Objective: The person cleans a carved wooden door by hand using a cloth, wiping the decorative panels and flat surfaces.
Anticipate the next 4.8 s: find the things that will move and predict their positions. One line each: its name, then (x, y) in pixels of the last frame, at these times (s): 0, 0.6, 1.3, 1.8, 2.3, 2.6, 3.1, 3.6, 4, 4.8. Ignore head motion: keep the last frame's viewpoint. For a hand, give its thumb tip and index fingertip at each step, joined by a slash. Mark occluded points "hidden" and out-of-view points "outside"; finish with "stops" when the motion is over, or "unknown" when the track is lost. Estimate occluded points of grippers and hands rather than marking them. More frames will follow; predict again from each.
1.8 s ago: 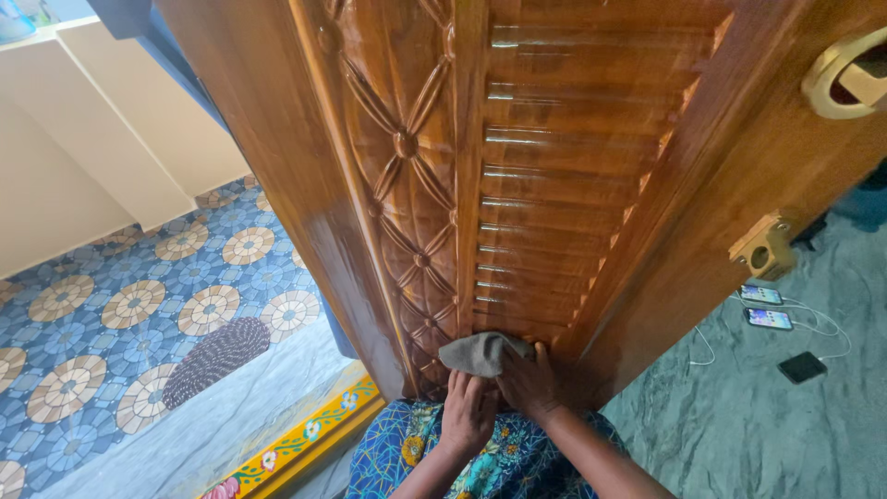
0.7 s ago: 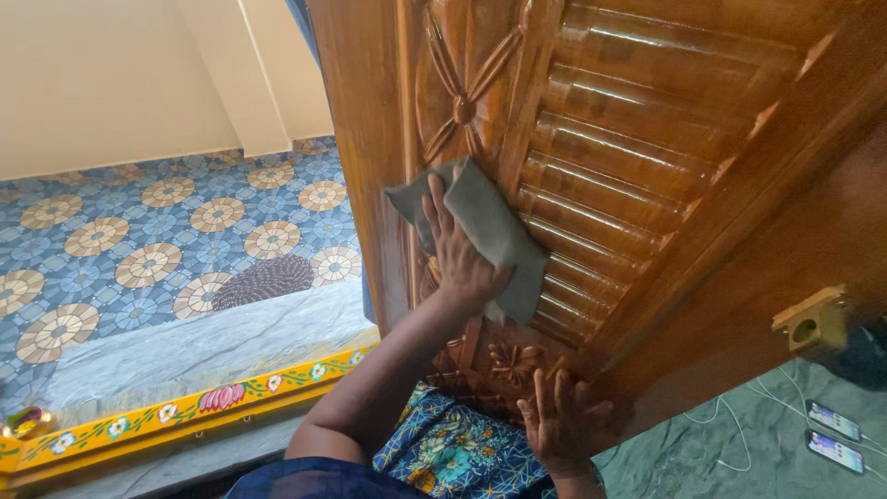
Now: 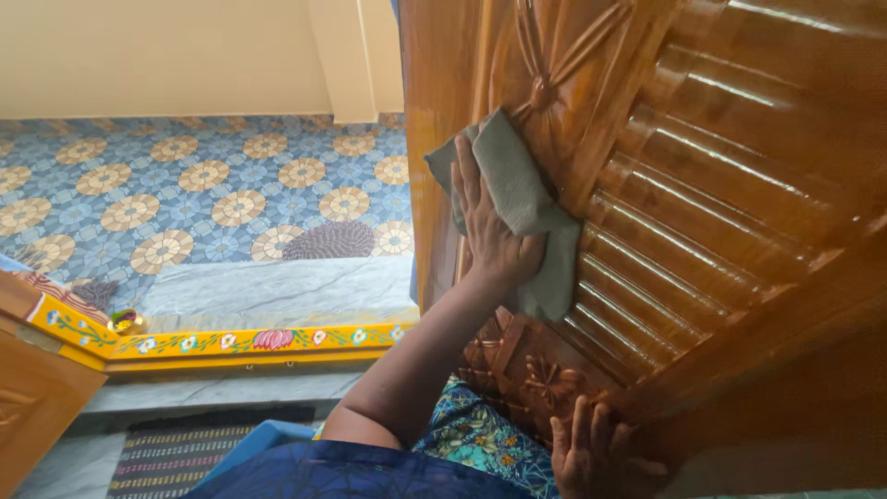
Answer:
grey cleaning cloth: (506, 208) (497, 308) (472, 287) (447, 117) (517, 166) (570, 203) (549, 316) (515, 351) (496, 316) (591, 290)
left hand: (547, 205)/(509, 140) (531, 325)/(514, 286) (500, 287)/(470, 241) (483, 98)/(457, 54) unknown

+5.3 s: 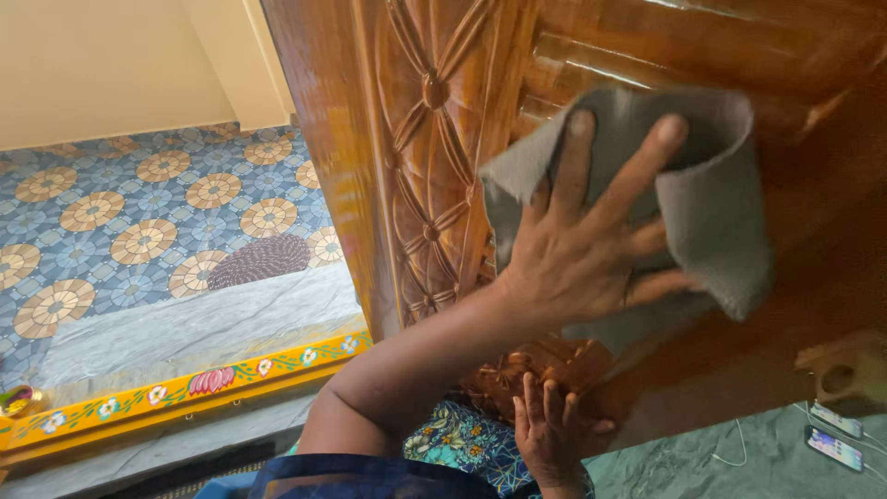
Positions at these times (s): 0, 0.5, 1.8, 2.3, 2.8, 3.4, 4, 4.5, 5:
grey cleaning cloth: (631, 208) (566, 329) (499, 345) (495, 256) (534, 283) (595, 326) (585, 408) (579, 330) (775, 304)
left hand: (705, 280)/(709, 195) (602, 370)/(616, 346) (466, 382)/(479, 355) (443, 377)/(447, 342) (439, 372)/(445, 343) (442, 371)/(444, 346) (441, 371)/(444, 344) (436, 375)/(445, 347) (433, 375)/(443, 345)
right hand: (514, 403)/(531, 375) (513, 403)/(529, 384) (479, 361)/(512, 336) (464, 236)/(510, 172) unknown

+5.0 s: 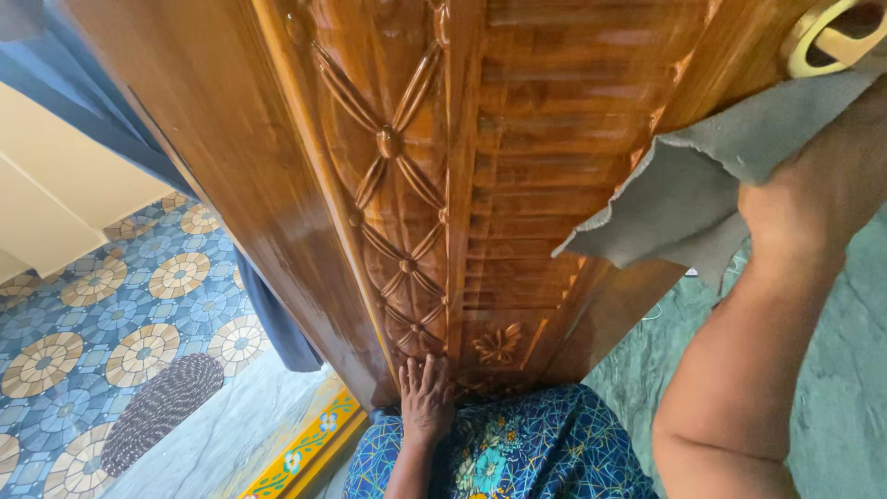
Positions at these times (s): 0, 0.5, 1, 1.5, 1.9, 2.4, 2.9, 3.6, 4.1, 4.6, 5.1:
grey cleaning cloth: (707, 180) (579, 271) (637, 295) (715, 265) (745, 261) (650, 312) (552, 341) (539, 298) (527, 146) (366, 265) (413, 360)
left hand: (449, 388)/(443, 358) (447, 387)/(441, 359) (449, 387)/(441, 359) (449, 387)/(442, 359) (450, 385)/(441, 358) (456, 388)/(442, 360) (592, 429)/(597, 413) (563, 320)/(565, 296) (582, 170)/(551, 104) (392, 237)/(330, 213) (421, 334)/(373, 332)
right hand: (734, 133)/outside (597, 224)/(648, 183) (648, 296)/(726, 239) (779, 179)/(865, 116) (839, 115)/outside (714, 241)/(781, 201) (566, 303)/(634, 259) (574, 351)/(601, 304) (570, 348)/(591, 308) (568, 359)/(593, 316) (565, 357)/(591, 313)

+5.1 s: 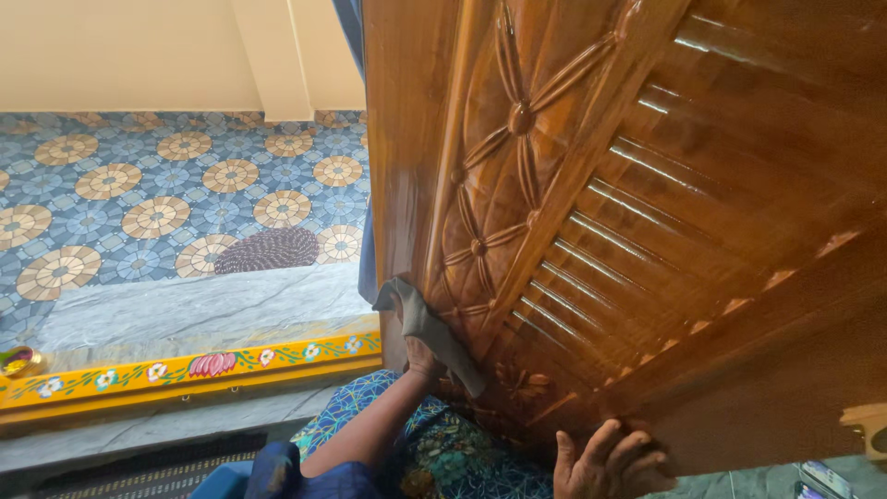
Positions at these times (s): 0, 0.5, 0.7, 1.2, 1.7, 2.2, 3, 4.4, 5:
grey cleaning cloth: (427, 330) (417, 285) (406, 234) (480, 103) (463, 249) (457, 341) (445, 252) (533, 355) (480, 347)
left hand: (449, 315)/(414, 284) (439, 271)/(399, 240) (431, 218)/(395, 177) (512, 49)/outside (516, 275)/(480, 205) (483, 352)/(471, 313) (486, 261)/(450, 207) (563, 394)/(569, 357) (507, 372)/(502, 333)

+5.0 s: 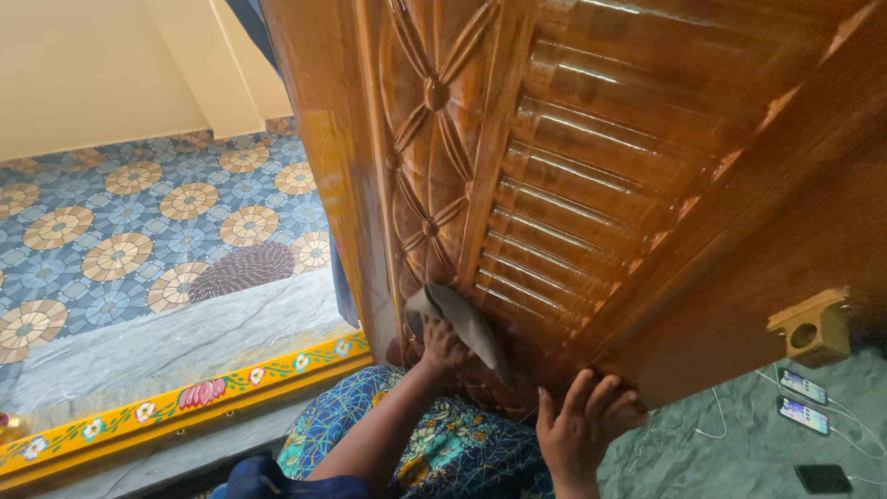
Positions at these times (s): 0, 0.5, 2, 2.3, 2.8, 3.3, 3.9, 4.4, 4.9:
grey cleaning cloth: (455, 323) (469, 162) (550, 369) (593, 319) (841, 250) (705, 316) (645, 373) (629, 204) (489, 103)
left hand: (484, 341)/(472, 305) (538, 181)/(442, 100) (514, 407)/(534, 377) (460, 385)/(465, 352) (449, 385)/(456, 355) (448, 386)/(454, 358) (450, 386)/(455, 359) (447, 381)/(454, 358) (445, 378)/(454, 354)
right hand: (541, 394)/(590, 372) (546, 393)/(592, 372) (510, 392)/(554, 350) (531, 317)/(590, 295) (852, 190)/outside (617, 298)/(683, 282) (564, 348)/(614, 333) (530, 218)/(602, 166) unknown

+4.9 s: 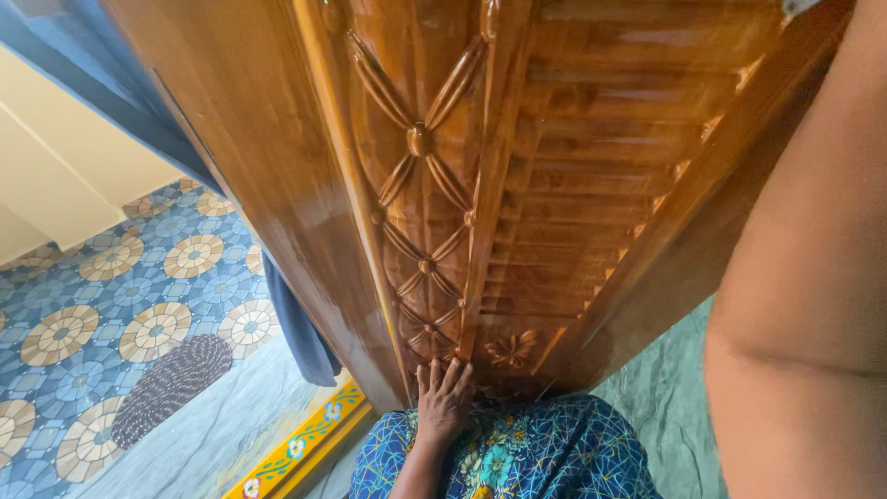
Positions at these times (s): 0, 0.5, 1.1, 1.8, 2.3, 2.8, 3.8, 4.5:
grey cleaning cloth: (503, 122) (325, 57) (405, 321) (498, 325) (533, 46) (405, 17) (451, 315) (462, 335)
left hand: (469, 391)/(468, 365) (475, 394)/(473, 367) (469, 398)/(467, 368) (461, 402)/(463, 371) (458, 401)/(462, 367) (462, 401)/(463, 365) (492, 404)/(497, 378) (497, 341)/(462, 314)

